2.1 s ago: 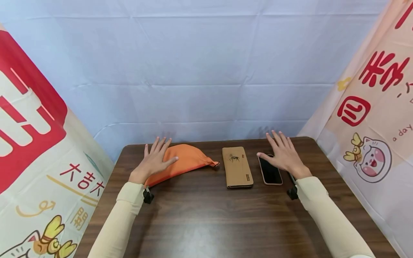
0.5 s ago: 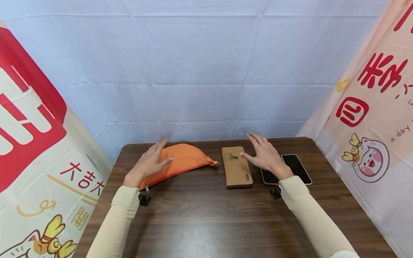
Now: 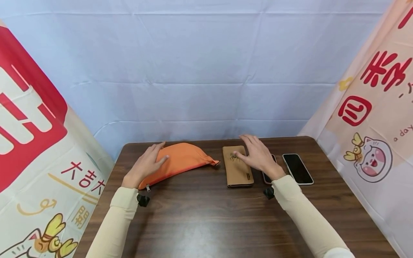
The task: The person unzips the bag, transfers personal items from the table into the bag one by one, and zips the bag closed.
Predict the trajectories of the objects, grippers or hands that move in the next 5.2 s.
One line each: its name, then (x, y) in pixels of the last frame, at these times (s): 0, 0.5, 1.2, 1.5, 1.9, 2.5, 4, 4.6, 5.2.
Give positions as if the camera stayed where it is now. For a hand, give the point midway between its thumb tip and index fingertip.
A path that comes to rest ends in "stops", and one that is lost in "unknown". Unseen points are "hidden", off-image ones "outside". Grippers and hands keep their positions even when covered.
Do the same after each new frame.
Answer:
left hand: (172, 150) (169, 150) (164, 151) (162, 152) (159, 154) (158, 155) (153, 159) (151, 162) (150, 164)
right hand: (241, 145) (235, 147) (223, 149) (217, 150) (207, 152) (198, 156) (178, 166) (170, 171) (165, 177)

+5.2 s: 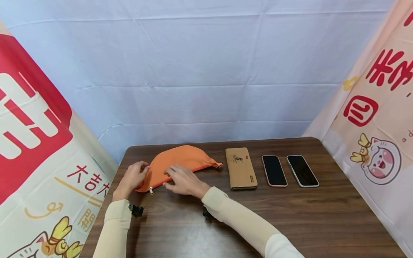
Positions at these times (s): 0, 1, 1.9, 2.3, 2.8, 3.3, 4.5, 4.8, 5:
left hand: (154, 167) (154, 171) (156, 176) (155, 179) (156, 180) stops
right hand: (169, 179) (164, 186) (165, 188) (163, 191) (161, 195) (160, 196) (163, 190) stops

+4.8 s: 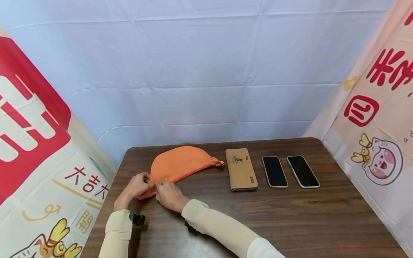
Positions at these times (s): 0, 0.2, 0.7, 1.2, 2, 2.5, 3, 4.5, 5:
right hand: (162, 190) (163, 190) (165, 192) (165, 191) (166, 191) (167, 190) (171, 188) (177, 185) (181, 182)

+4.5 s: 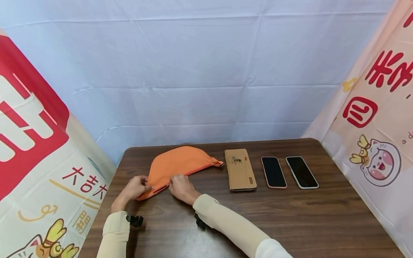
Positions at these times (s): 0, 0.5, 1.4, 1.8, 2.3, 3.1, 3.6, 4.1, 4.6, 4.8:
right hand: (176, 186) (179, 183) (186, 179) (189, 177) (191, 176) (193, 175) (197, 174) (200, 173) stops

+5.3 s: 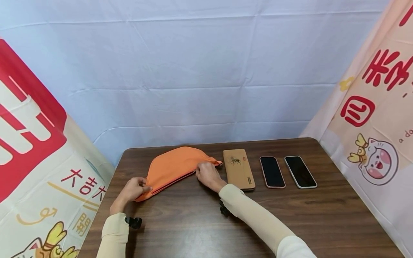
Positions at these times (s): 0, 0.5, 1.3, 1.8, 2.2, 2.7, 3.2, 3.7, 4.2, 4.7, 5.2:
left hand: (154, 188) (154, 188) (154, 188) (154, 189) (154, 190) (154, 191) (155, 189) (161, 182) (179, 175) (184, 175) (186, 178)
right hand: (203, 172) (205, 172) (208, 170) (211, 168) (213, 164) (214, 160) (214, 161) (213, 161) (201, 171) (196, 174) (196, 176)

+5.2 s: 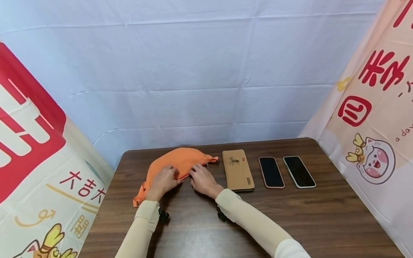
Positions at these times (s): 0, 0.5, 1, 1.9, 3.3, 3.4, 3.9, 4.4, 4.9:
left hand: (185, 178) (186, 176) (186, 176) (184, 175) (175, 159) (174, 157) (175, 156) (176, 157) (178, 158)

